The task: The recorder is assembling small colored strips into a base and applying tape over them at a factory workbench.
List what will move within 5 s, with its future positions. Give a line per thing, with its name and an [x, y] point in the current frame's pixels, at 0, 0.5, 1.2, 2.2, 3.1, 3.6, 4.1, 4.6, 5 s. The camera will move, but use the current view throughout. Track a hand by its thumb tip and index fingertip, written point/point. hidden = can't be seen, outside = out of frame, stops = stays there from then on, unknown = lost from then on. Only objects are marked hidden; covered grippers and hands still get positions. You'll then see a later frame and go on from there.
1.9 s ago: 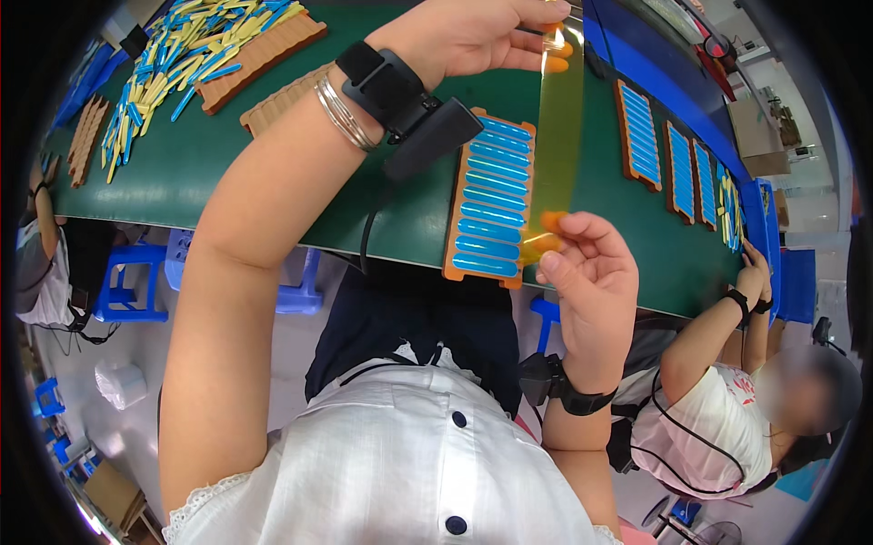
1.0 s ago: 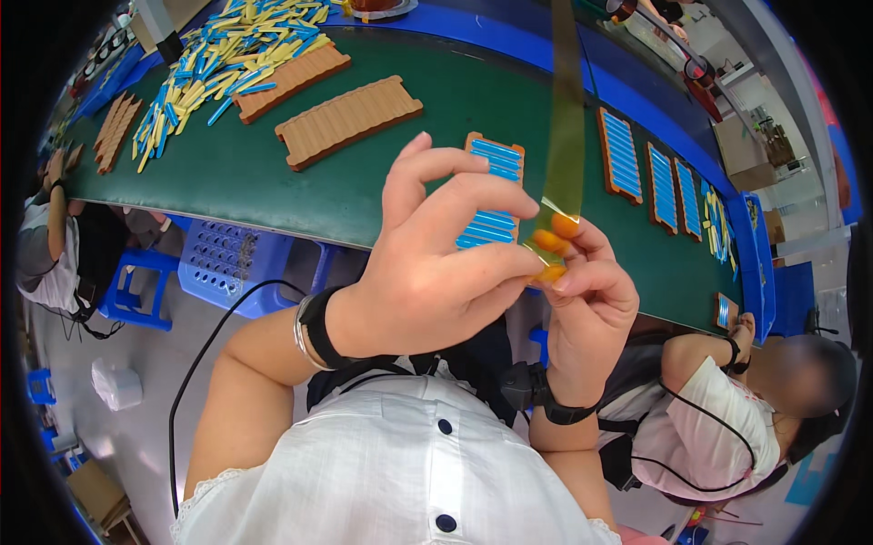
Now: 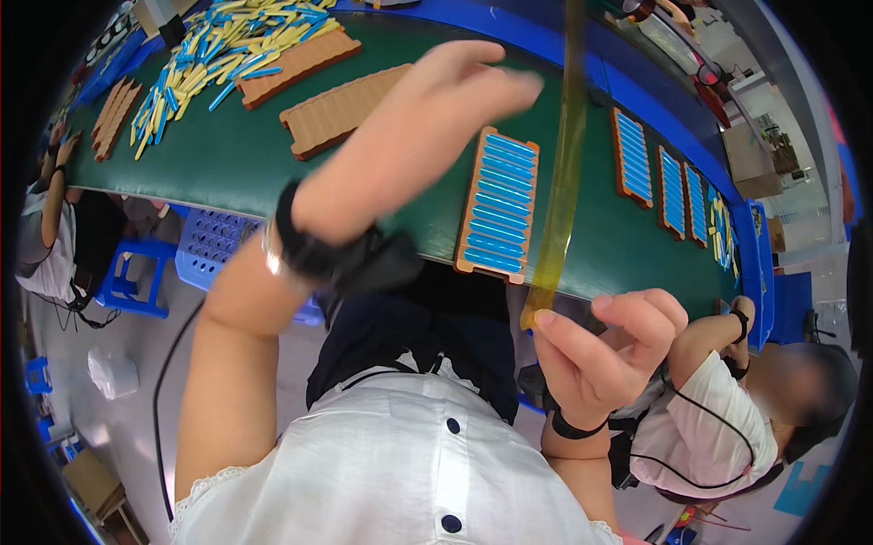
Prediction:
amber translucent tape: [566, 177] [513, 183] [541, 166] [526, 176] [529, 175] [526, 172] [528, 171] [528, 167] [528, 156]
left hand: [538, 102]/[507, 62] [567, 27]/[558, 56] [561, 32]/[568, 29] [567, 36]/[574, 41] [566, 36]/[575, 40] [566, 34]/[573, 39] [568, 41]/[576, 45] [563, 36]/[563, 43] [566, 28]/[569, 37]
right hand: [531, 326]/[539, 325] [514, 301]/[511, 285] [514, 289]/[521, 272] [508, 300]/[510, 281] [503, 299]/[504, 281] [505, 297]/[502, 278] [512, 292]/[510, 273] [513, 307]/[510, 277] [513, 302]/[507, 276]

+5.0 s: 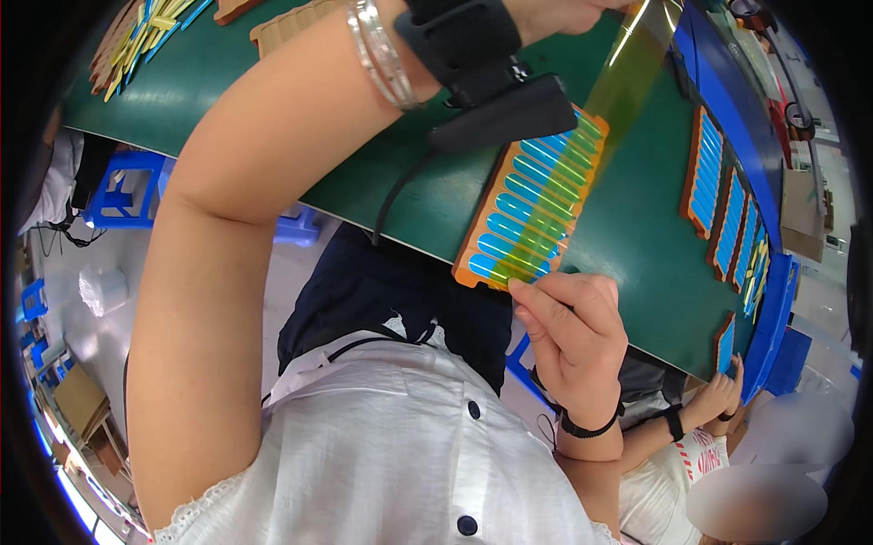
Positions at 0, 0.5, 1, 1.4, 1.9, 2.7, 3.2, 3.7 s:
amber translucent tape: [596, 143] [590, 139] [578, 146] [580, 146] [578, 141] [572, 127] [576, 114] [582, 77]
left hand: outside/[694, 6] [715, 15]/[712, 22] [681, 3]/[683, 9] [684, 10]/[688, 17] [682, 4]/[676, 20] [663, 10]/[663, 33] [643, 6]/[645, 45] outside/[638, 25]
right hand: [517, 316]/[519, 289] [517, 320]/[521, 290] [511, 311]/[520, 288] [527, 282]/[531, 268] [537, 255]/[539, 252] [561, 179]/[554, 189] [599, 116]/[587, 125] [486, 322]/[536, 203]

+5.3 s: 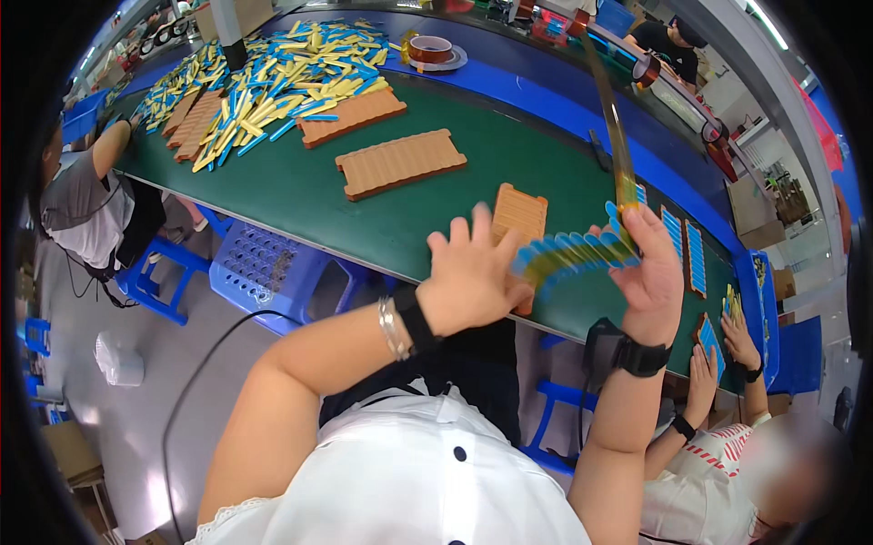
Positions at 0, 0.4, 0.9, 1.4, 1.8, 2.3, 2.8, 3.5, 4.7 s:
amber translucent tape: [621, 157] [661, 212] [652, 189] [622, 207] [575, 269] [611, 329] [609, 299] [613, 187] [575, 213]
orange grooved tray: [517, 234] [594, 262] [601, 259] [397, 170] [399, 177] stops
orange grooved tray: [638, 198] [638, 198] [638, 198] [638, 198] [638, 198] [638, 198] [638, 198] [634, 213] [518, 269]
tan grooved tray: [400, 163] [400, 163] [400, 163] [357, 143] [358, 151] stops
row of blue and yellow strips: [580, 251] [615, 346] [611, 335] [575, 340] [517, 381] [530, 482] [524, 437] hidden hidden
row of blue and yellow strips: [640, 198] [640, 198] [640, 198] [640, 198] [640, 198] [640, 198] [640, 198] [635, 211] [518, 269]
left hand: [513, 294]/[510, 225] [591, 313]/[593, 266] [587, 311]/[587, 266] [407, 223]/[406, 184] [543, 182]/[562, 235] [609, 216]/[621, 223] [637, 95]/[663, 127] [595, 21]/[660, 98] [575, 31]/[631, 107]
right hand: [628, 209]/[618, 209] [666, 294]/[656, 292] [669, 301]/[659, 293] [619, 303]/[611, 291] [537, 376]/[544, 376] [547, 511]/[552, 486] [536, 435]/[555, 394] [621, 234]/[654, 240] [506, 243]/[534, 212]

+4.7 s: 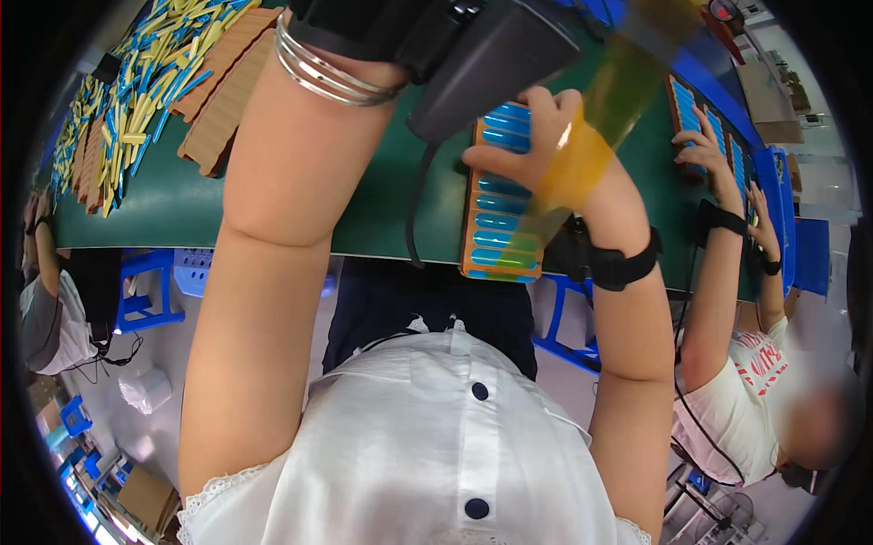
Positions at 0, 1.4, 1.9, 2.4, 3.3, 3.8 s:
amber translucent tape: [593, 136] [541, 150] [554, 149] [530, 136] [517, 99] [516, 58]
orange grooved tray: [505, 191] [503, 190] [503, 190] [503, 190] [503, 190] [516, 233]
row of blue and yellow strips: [505, 191] [505, 190] [505, 190] [505, 190] [505, 190] [528, 120]
right hand: [481, 157]/[513, 105] [521, 296]/[507, 269] [525, 297]/[513, 269] [521, 236]/[519, 236] [528, 98]/[528, 113] [479, 197]/[481, 125]

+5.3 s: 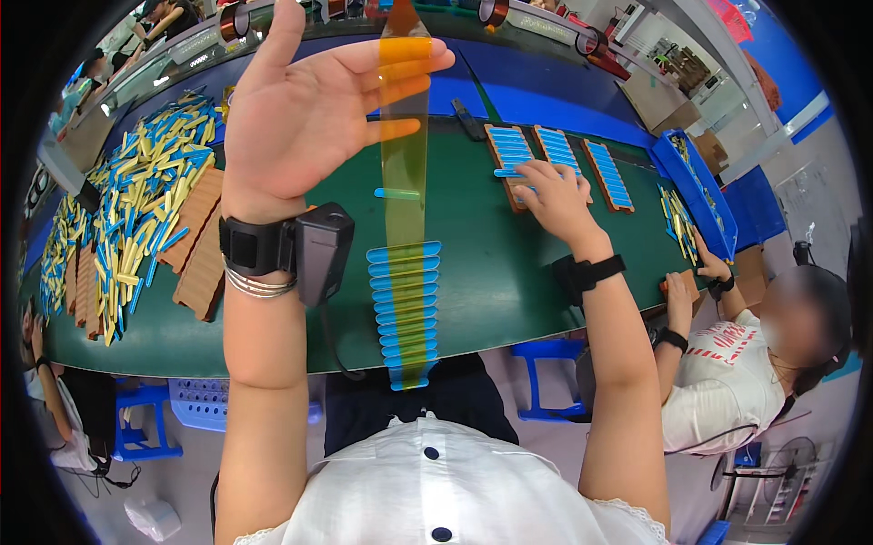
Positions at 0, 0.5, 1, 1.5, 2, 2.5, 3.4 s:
orange grooved tray: [513, 163] [513, 163] [513, 163] [513, 163] [513, 163] [513, 163] [484, 215]
row of blue and yellow strips: [405, 311] [408, 298] [409, 293] [416, 290] [418, 296] [413, 292] [407, 286]
single blue strip: [397, 195] [397, 195] [478, 185] [532, 182] hidden hidden hidden
left hand: [282, 3]/[444, 42] [297, 7]/[445, 50] [268, 12]/[440, 45] outside/[444, 46] [295, 7]/[453, 44] [284, 8]/[439, 43] outside/[457, 47]
right hand: [517, 191]/[519, 171] [527, 183]/[531, 163] [407, 201]/[408, 202] [546, 192]/[541, 190] [539, 200]/[527, 186] [539, 203]/[521, 184] [453, 190]/[488, 163]

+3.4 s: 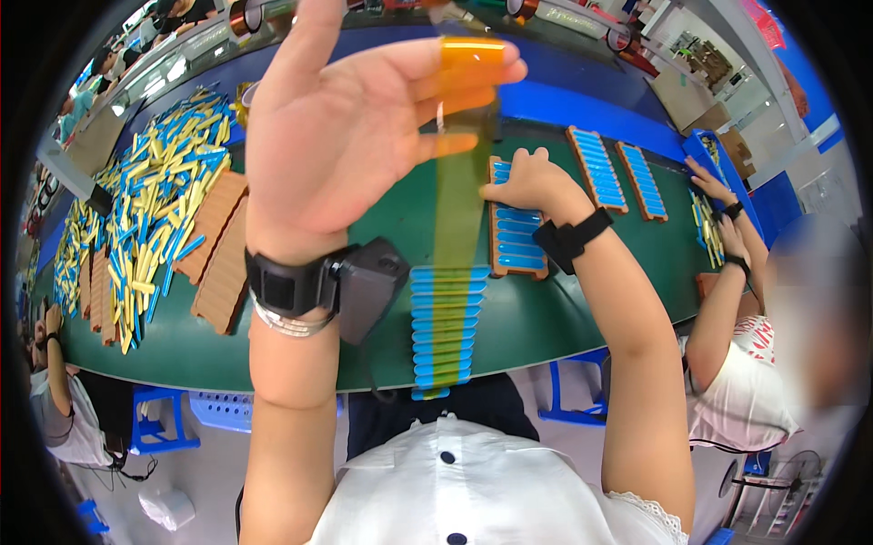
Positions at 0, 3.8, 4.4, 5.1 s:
amber translucent tape: [461, 191] [477, 259] [510, 221] [487, 217]
orange grooved tray: [517, 221] [480, 255] [476, 266] [454, 287]
row of blue and yellow strips: [446, 327] [505, 409] [485, 385] [469, 372]
right hand: [485, 193]/[521, 164] [502, 431]/[493, 414] [459, 225]/[497, 184] [538, 267]/[527, 257]

